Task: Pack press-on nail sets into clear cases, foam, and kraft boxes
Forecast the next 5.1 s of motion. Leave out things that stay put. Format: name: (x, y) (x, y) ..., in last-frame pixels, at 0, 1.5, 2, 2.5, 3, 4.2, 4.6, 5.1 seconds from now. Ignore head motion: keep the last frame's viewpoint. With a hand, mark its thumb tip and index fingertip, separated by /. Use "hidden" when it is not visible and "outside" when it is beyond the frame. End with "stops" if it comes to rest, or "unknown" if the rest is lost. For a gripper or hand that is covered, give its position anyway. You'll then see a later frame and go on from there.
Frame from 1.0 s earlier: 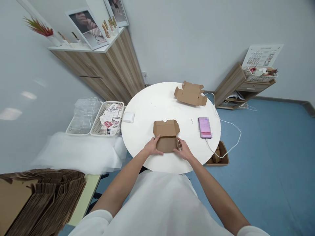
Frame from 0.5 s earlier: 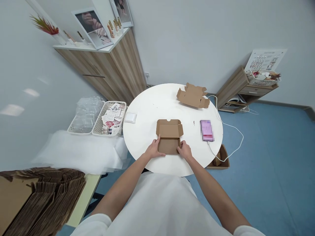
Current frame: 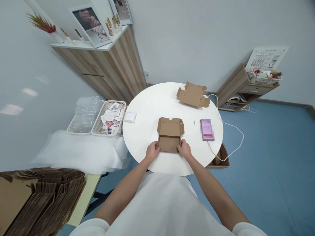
white foam-wrapped packet: (130, 117) (129, 117) (136, 127) (164, 136) (171, 142) (170, 138) (170, 138) hidden
left hand: (158, 148)/(159, 143) (131, 120)/(129, 115) (133, 130)/(133, 128) (158, 139)/(157, 134) (167, 147)/(167, 139) (156, 125)/(162, 127) (153, 129)/(159, 132) (161, 139)/(160, 139)
right hand: (180, 147)/(181, 145) (134, 119)/(137, 119) (139, 129)/(143, 125) (169, 141)/(170, 133) (177, 147)/(176, 142) (183, 129)/(180, 125) (186, 137)/(181, 129) (182, 141)/(181, 138)

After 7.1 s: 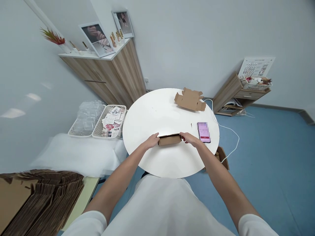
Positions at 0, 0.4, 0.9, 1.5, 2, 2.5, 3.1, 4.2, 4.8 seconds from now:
kraft cardboard mailer box: (169, 140) (169, 140) (169, 140) (168, 141) (169, 141) (167, 142) (168, 149) (238, 168) (255, 165)
right hand: (181, 134)/(182, 139) (180, 133)/(181, 138) (180, 135)/(181, 139) (179, 136)/(181, 141) (181, 139)/(179, 136) (178, 148)/(178, 143) (177, 156)/(180, 150) (248, 184)/(250, 180) (263, 191)/(267, 188)

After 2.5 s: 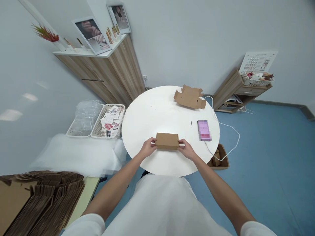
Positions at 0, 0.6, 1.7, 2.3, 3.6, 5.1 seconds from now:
kraft cardboard mailer box: (167, 141) (168, 148) (238, 167) (255, 163) hidden hidden
left hand: (158, 147)/(158, 141) (160, 152)/(157, 145) (227, 170)/(222, 155) (247, 177)/(240, 164) (128, 167)/(128, 161) unknown
right hand: (178, 148)/(178, 142) (177, 155)/(180, 149) (249, 182)/(250, 178) (263, 188)/(267, 186) (141, 162)/(141, 158) (112, 123)/(114, 118)

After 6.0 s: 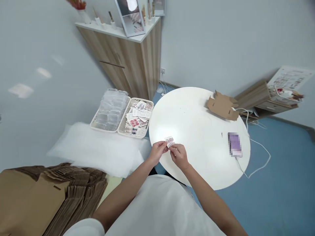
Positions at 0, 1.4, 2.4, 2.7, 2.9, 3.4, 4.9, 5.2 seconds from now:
card of pink-purple press-on nails: (170, 142) (189, 154) (160, 137) (159, 136) (158, 132) (157, 130) stops
left hand: (167, 143)/(169, 145) (188, 161)/(187, 146) (158, 144)/(156, 135) (157, 143)/(156, 134) (156, 139)/(154, 130) (155, 137)/(154, 128) (105, 127)/(104, 120) (109, 124)/(109, 116)
right hand: (172, 151)/(168, 149) (194, 162)/(194, 148) (163, 143)/(166, 133) (162, 143)/(164, 133) (161, 140)/(163, 130) (160, 137)/(163, 128) (117, 129)/(117, 121) (115, 126)/(118, 117)

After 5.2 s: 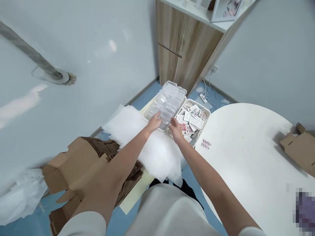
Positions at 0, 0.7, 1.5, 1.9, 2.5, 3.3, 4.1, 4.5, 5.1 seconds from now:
clear hinged plastic case: (165, 119) (172, 124) (266, 218) outside outside outside outside outside (291, 230)
left hand: (161, 121)/(161, 112) (168, 126)/(166, 117) (262, 215)/(251, 198) outside/(270, 224) (285, 233)/(273, 221) outside/(284, 218) outside/(285, 220) outside/(277, 216) outside/(274, 226)
right hand: (168, 127)/(171, 116) (178, 133)/(182, 123) (277, 234)/(271, 221) outside/(287, 232) outside outside/(299, 232) outside outside outside/(295, 224)

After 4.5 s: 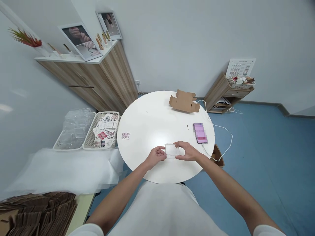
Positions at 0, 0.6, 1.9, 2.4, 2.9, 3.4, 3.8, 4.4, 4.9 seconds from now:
card of pink-purple press-on nails: (125, 136) (125, 136) (125, 136) (125, 136) (125, 136) (125, 136) (126, 137) (129, 139) (156, 150)
left hand: (167, 157)/(166, 148) (167, 161)/(167, 155) (161, 159)/(162, 153) (161, 159)/(161, 152) (123, 152)/(124, 146) (121, 140)/(122, 133) (122, 141)/(123, 135) (124, 143)/(127, 135) (150, 156)/(153, 145)
right hand: (177, 158)/(174, 148) (177, 135)/(176, 145) (174, 155)/(173, 151) (176, 157)/(175, 152) (150, 153)/(148, 146) (131, 141)/(132, 134) (130, 140)/(131, 132) (133, 144)/(133, 133) (158, 156)/(160, 144)

